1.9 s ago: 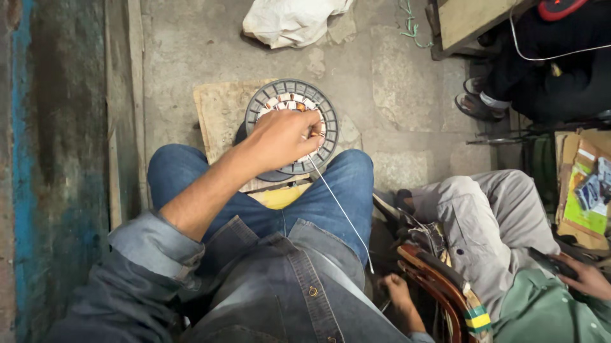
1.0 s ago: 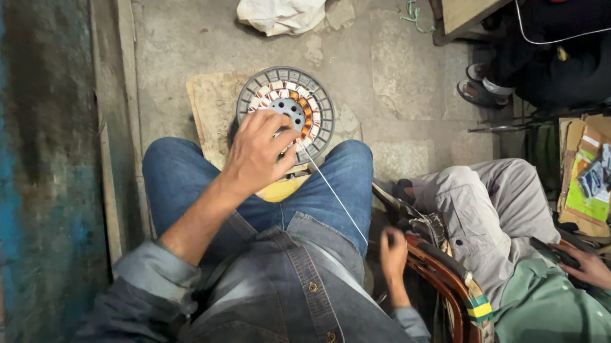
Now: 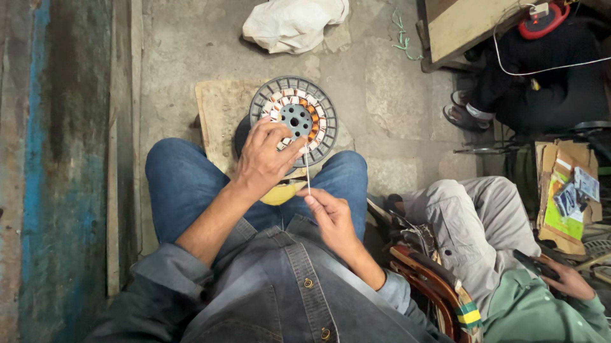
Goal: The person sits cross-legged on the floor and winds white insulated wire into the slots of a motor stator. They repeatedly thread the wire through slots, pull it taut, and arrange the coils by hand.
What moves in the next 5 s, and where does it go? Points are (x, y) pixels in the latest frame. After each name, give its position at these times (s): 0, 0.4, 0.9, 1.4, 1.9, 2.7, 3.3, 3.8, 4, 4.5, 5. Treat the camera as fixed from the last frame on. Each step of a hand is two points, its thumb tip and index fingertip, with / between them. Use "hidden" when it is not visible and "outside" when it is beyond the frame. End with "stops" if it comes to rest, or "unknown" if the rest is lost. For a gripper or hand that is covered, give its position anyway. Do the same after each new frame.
white insulated wire: (309, 192) (317, 182) (307, 180) (324, 184) (299, 196) (310, 174) (305, 182) (296, 172) (315, 206) (313, 163) (304, 179)
left hand: (297, 154)/(305, 138) (299, 151)/(305, 139) (302, 151)/(306, 134) (296, 147)/(306, 135) (295, 145)/(313, 130) (293, 145)/(306, 129) (293, 148)/(308, 131) (343, 205)/(349, 177) (324, 226)/(314, 207) (321, 195)/(318, 160) (286, 172)/(281, 175)
right hand: (308, 199)/(300, 193) (311, 189)/(309, 189) (315, 182)/(321, 201) (317, 195)/(319, 196) (297, 226)/(300, 223) (298, 201)/(290, 204) (311, 183)/(312, 199) (296, 235)/(300, 228) (336, 216)/(338, 221) (324, 185)/(326, 190) (353, 195)/(352, 196)

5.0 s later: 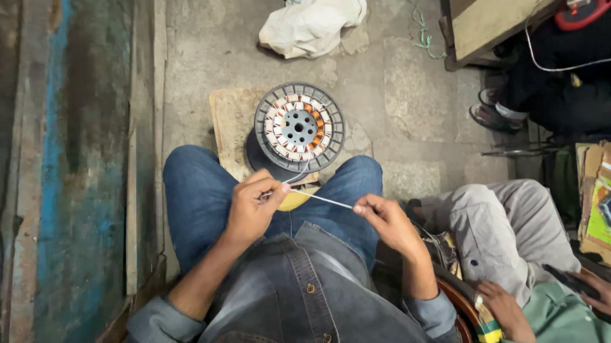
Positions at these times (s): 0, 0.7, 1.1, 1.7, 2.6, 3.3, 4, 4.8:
white insulated wire: (305, 193) (314, 200) (318, 192) (333, 190) (321, 191) (330, 146) (341, 142) (339, 140)
left hand: (285, 187)/(280, 191) (281, 189)/(282, 175) (303, 198)/(301, 194) (313, 200)/(307, 202) (300, 188)/(294, 198) (251, 199)/(243, 204) stops
right hand: (357, 210)/(357, 211) (332, 204)/(327, 196) (345, 200)/(345, 195) (341, 184)/(343, 173) (338, 174)/(335, 166) (330, 131)/(323, 122) (344, 131)/(329, 119) (346, 135)/(318, 127)

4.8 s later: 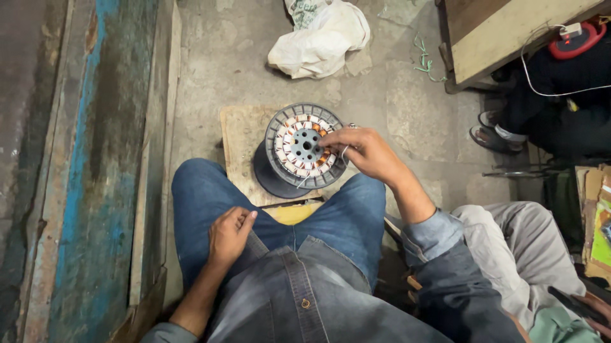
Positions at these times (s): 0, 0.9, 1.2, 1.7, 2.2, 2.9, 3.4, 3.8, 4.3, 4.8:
white insulated wire: (343, 156) (318, 146) (322, 147) (310, 150) (293, 153) (332, 187) (335, 197) (321, 199) (314, 188) (350, 190)
left hand: (255, 213)/(248, 217) (259, 208)/(255, 208) (313, 181)/(308, 173) (299, 180)/(292, 178) (293, 180)/(287, 181) (327, 196)/(329, 190) (322, 192)/(328, 193) (324, 194)/(326, 196) (316, 198)/(322, 198) (347, 212)/(359, 202)
right hand: (349, 151)/(323, 143) (315, 146)/(306, 147) (312, 151)/(310, 139) (312, 178)/(325, 143) (313, 189)/(309, 179) (331, 216)/(341, 196) (343, 217)/(342, 211) (318, 232)/(315, 221) (344, 195)/(343, 193) (366, 193)/(361, 209)

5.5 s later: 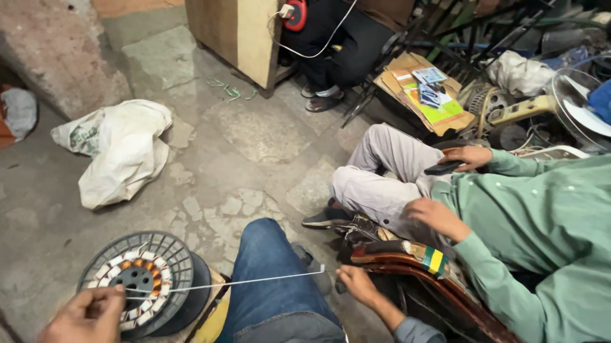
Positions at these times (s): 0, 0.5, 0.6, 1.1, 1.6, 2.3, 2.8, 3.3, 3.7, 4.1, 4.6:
white insulated wire: (205, 286) (238, 290) (251, 288) (205, 284) (188, 295) (201, 295) (219, 273) (221, 314) (218, 336) (227, 296) (236, 322)
left hand: (121, 291)/(116, 295) (151, 297)/(141, 301) (152, 301)/(143, 301) (162, 298)/(154, 295) (166, 301)/(162, 286) (163, 303)/(156, 295) (163, 307)/(161, 288) (176, 302)/(160, 288) (202, 318)/(193, 305) outside (221, 321)/(224, 326)
right hand: (331, 266)/(335, 272) (347, 285)/(352, 289) (338, 287)/(347, 280) (223, 282)/(218, 280) (199, 283)/(203, 299) (212, 278)/(219, 293) (230, 273)/(225, 281) (234, 323)/(258, 320) outside/(248, 339) (301, 227)/(305, 231) (251, 291)/(257, 287)

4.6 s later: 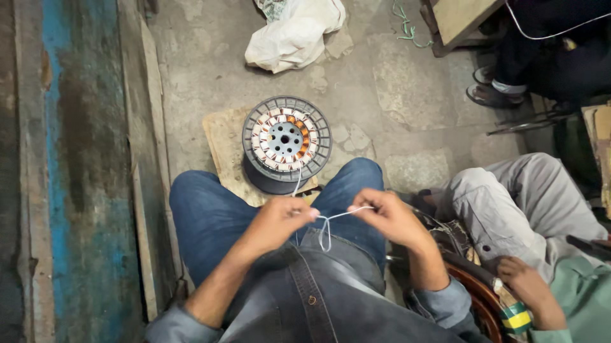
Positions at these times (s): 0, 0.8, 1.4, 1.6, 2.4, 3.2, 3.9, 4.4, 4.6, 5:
white insulated wire: (325, 223) (310, 213) (302, 216) (292, 212) (312, 195) (311, 195) (323, 182) (312, 182) (311, 191) (319, 186)
left hand: (316, 214)/(313, 219) (310, 216)/(315, 221) (305, 227)/(303, 231) (309, 232)/(309, 232) (299, 201)/(302, 197) (299, 204)/(299, 204) (310, 184)/(309, 183) (300, 187)/(303, 183) (303, 190)/(305, 187) (311, 190)/(313, 191)
right hand: (352, 210)/(356, 211) (332, 210)/(333, 204) (306, 224)/(303, 209) (309, 237)/(306, 226) (319, 209)/(315, 205) (319, 197)/(314, 194) (330, 184)/(328, 176) (316, 181)/(311, 175) (317, 186)/(313, 180) (322, 172)/(318, 168)

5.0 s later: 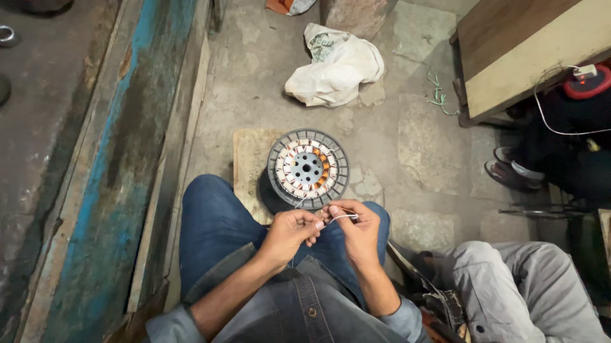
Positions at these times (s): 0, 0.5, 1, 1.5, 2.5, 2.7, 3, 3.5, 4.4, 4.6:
white insulated wire: (327, 222) (328, 210) (334, 199) (332, 195) (327, 181) (326, 181) (320, 183) (317, 184) (307, 239) (312, 229)
left hand: (320, 224)/(321, 225) (310, 209)/(308, 214) (292, 210)/(293, 219) (251, 216)/(246, 219) (252, 219)/(247, 222) (252, 218)/(247, 221) (252, 218)/(247, 221) (253, 219)/(247, 221) (306, 260)/(311, 238) (322, 268)/(320, 263)
right hand: (335, 209)/(331, 205) (336, 197)/(332, 195) (344, 182)/(340, 178) (337, 170)/(335, 168) (326, 162)/(320, 163) (327, 164)/(317, 163) (326, 170)/(315, 172) (327, 179)/(329, 160) (322, 310)/(320, 307) (342, 271)/(334, 273)

